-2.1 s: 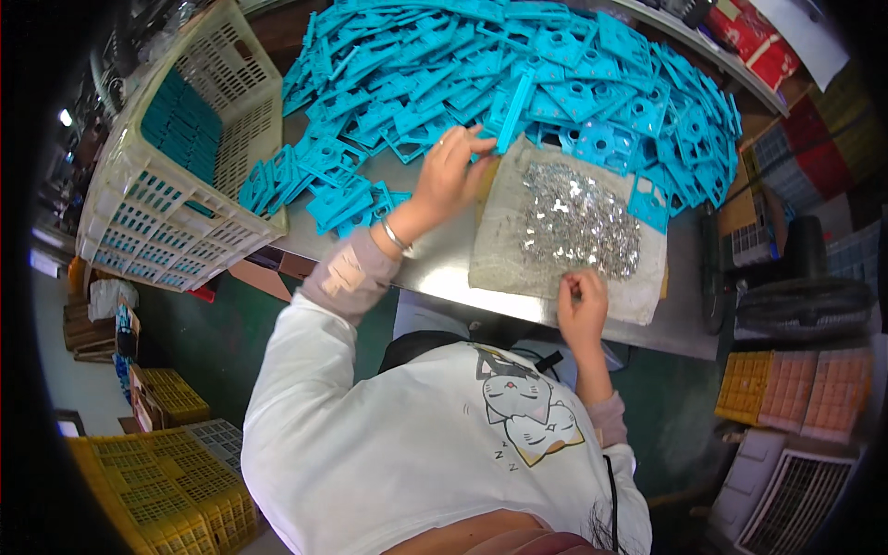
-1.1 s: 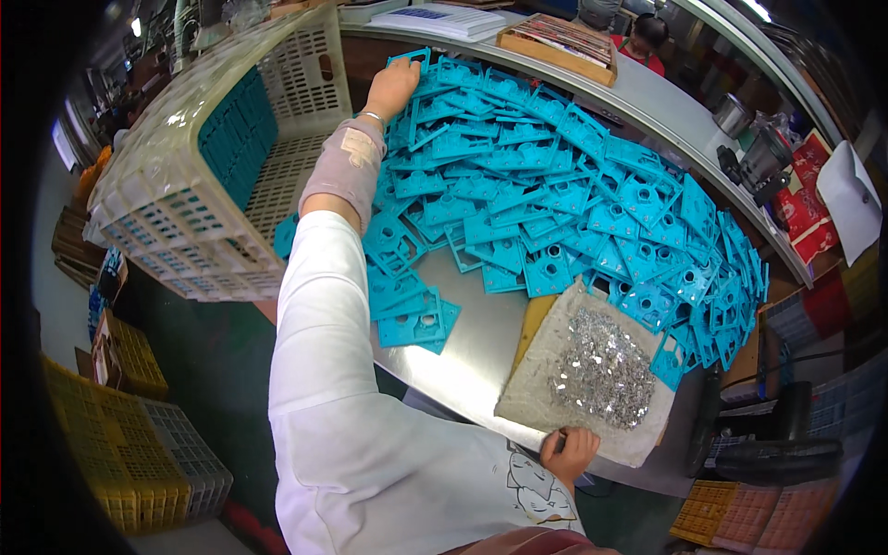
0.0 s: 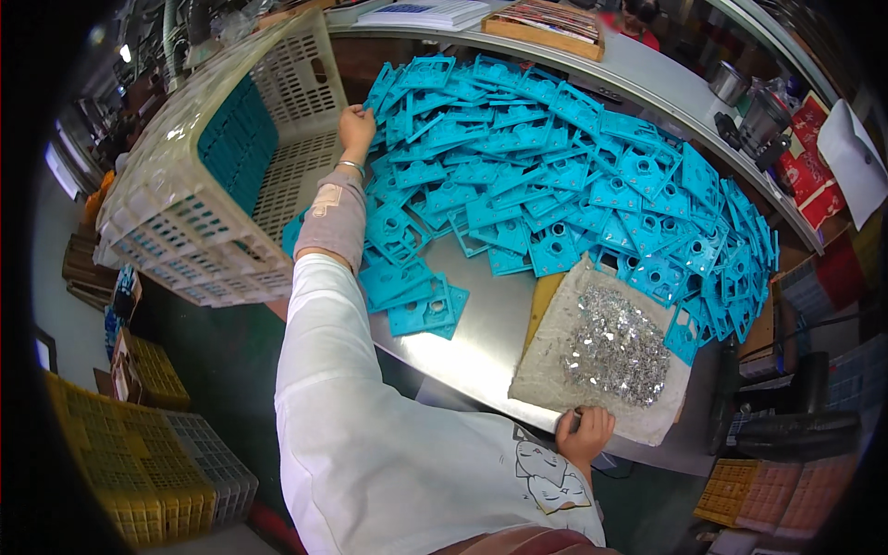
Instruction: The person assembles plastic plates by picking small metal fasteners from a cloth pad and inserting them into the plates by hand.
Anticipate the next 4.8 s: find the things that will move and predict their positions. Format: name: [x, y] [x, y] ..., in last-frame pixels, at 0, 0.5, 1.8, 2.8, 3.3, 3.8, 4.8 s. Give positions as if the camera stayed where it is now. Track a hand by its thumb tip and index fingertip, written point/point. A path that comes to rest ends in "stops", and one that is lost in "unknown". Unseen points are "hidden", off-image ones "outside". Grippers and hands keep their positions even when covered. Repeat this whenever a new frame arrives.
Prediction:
turquoise plastic plate: [684, 334] [684, 334] [693, 345] [661, 400] [661, 371] [598, 353] [602, 364]
left hand: [372, 108]/[361, 107] [390, 131]/[376, 130] [672, 355]/[694, 334] [607, 429]/[636, 429] [610, 398]/[634, 396] [571, 376]/[572, 355] [574, 387]/[573, 366]
right hand: [571, 412]/[579, 412] [572, 410]/[580, 409] [568, 409]/[575, 405] [667, 415]/[671, 398] [678, 384]/[675, 371] [615, 392]/[614, 385] [605, 397]/[608, 398]

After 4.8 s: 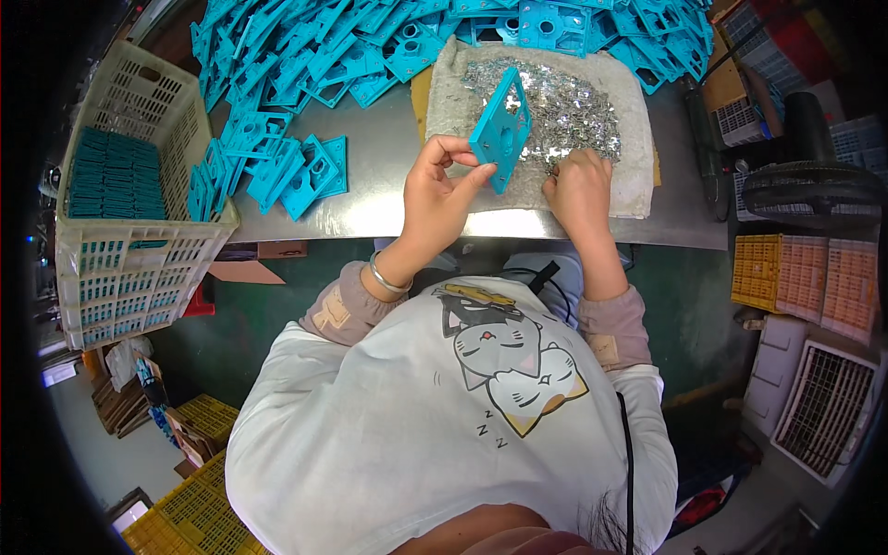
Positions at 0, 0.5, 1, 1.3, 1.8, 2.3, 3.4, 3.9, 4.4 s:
turquoise plastic plate: [502, 129] [515, 134] [527, 128] [531, 128] [536, 127] [541, 131] stops
left hand: [489, 172]/[474, 148] [496, 161]/[480, 143] [515, 181]/[495, 155] [516, 186]/[495, 161] [516, 191]/[502, 168] [516, 192]/[500, 171] [523, 201]/[510, 179] stops
right hand: [555, 178]/[560, 178] [536, 192]/[540, 187] [537, 193]/[542, 189] [535, 194]/[540, 186] [529, 192]/[539, 190] [532, 195]/[540, 192] stops

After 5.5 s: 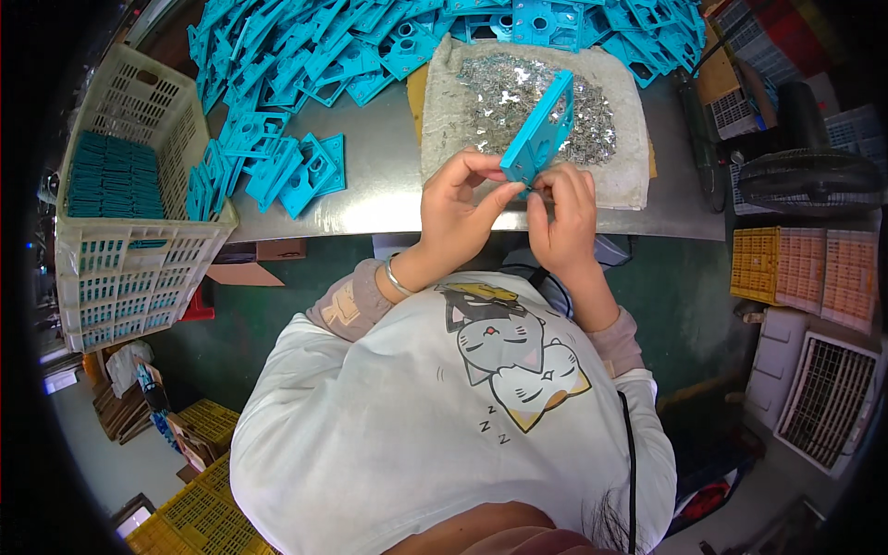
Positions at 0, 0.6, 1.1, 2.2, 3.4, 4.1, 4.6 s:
turquoise plastic plate: [540, 130] [506, 122] [508, 124] [535, 126] stops
left hand: [516, 191]/[504, 165] [491, 171]/[476, 149] [493, 174]/[479, 152] [512, 191]/[507, 168] [514, 193]/[508, 171] [513, 196]/[510, 177] [515, 196]/[510, 179]
right hand: [531, 194]/[540, 190] [556, 177]/[558, 178] [552, 174]/[557, 171] [531, 187]/[537, 180] stops

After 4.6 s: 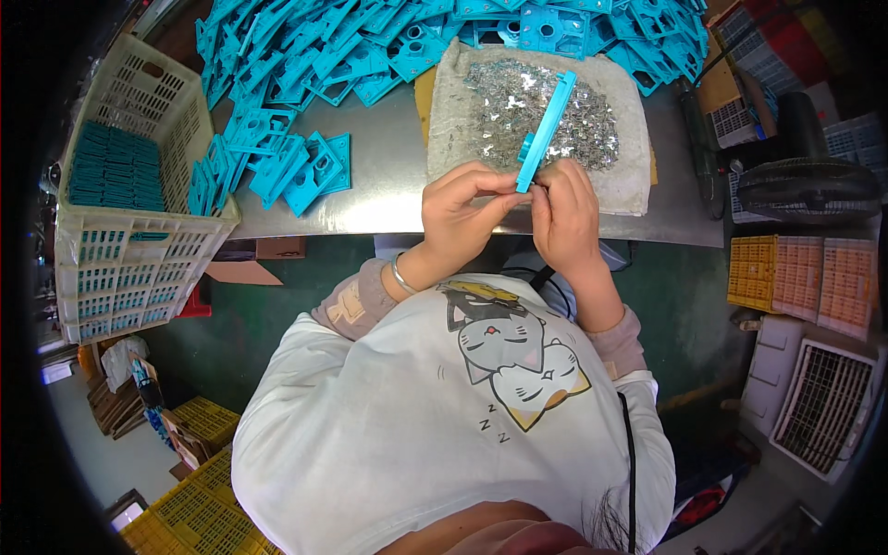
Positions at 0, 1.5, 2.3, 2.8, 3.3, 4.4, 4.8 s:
turquoise plastic plate: [545, 132] [564, 110] [554, 113] [532, 117] [542, 126] [511, 117] [505, 115]
left hand: [519, 197]/[515, 180] [533, 176]/[530, 159] [537, 177]/[534, 159] [513, 183]/[507, 165] [519, 191]/[511, 175] [493, 169]/[487, 143] [489, 166]/[481, 139]
right hand: [534, 186]/[539, 183] [550, 156]/[542, 158] [546, 166]/[554, 153] [529, 179]/[533, 166] [535, 184]/[541, 180] [562, 170]/[563, 167] [551, 172]/[553, 167]

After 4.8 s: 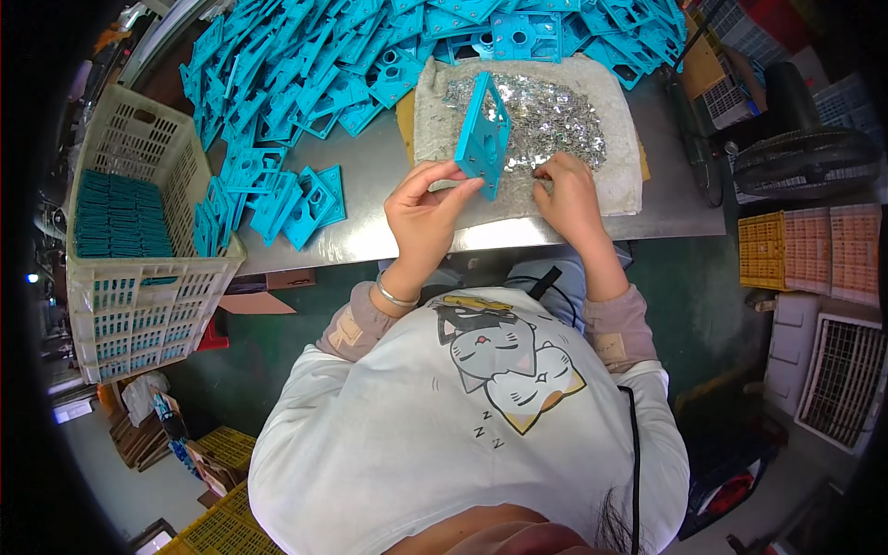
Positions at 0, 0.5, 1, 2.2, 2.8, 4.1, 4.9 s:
turquoise plastic plate: [484, 135] [485, 137] [489, 143] [509, 150] stops
left hand: [475, 186]/[463, 161] [477, 190]/[466, 165] [481, 194]/[471, 169] [502, 210]/[499, 183] [503, 211]/[503, 188] stops
right hand: [542, 183]/[543, 177] [542, 189]/[543, 184] [534, 187]/[538, 183] [509, 185]/[519, 181] [511, 189]/[520, 186] [512, 192]/[522, 185] [509, 194]/[513, 183]

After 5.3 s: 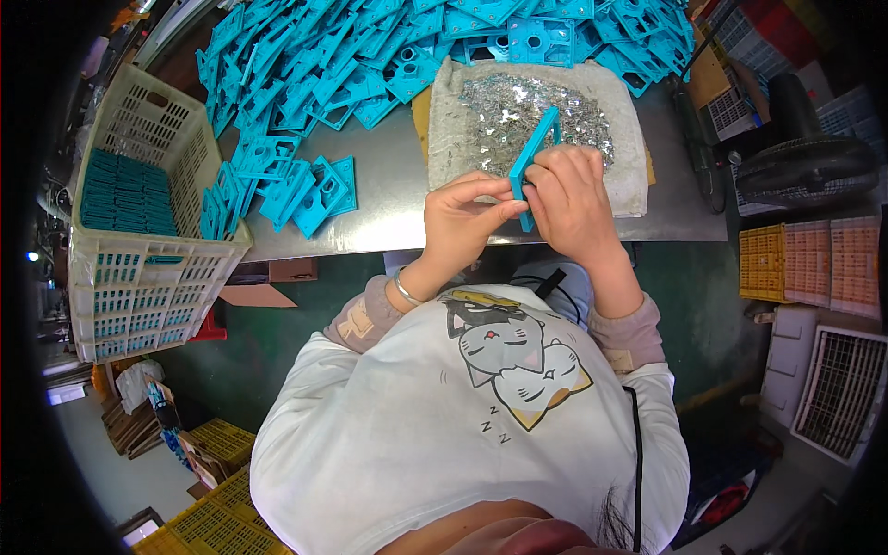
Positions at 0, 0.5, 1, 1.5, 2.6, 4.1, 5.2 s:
turquoise plastic plate: [536, 155] [534, 144] [531, 153] [541, 148] [541, 149] [545, 176] [545, 156]
right hand: [526, 188]/[531, 175] [533, 176]/[526, 200] [529, 185]/[536, 177] [532, 185]/[527, 203] [535, 188]/[528, 200] [540, 189]/[542, 180] [538, 191]/[545, 182]

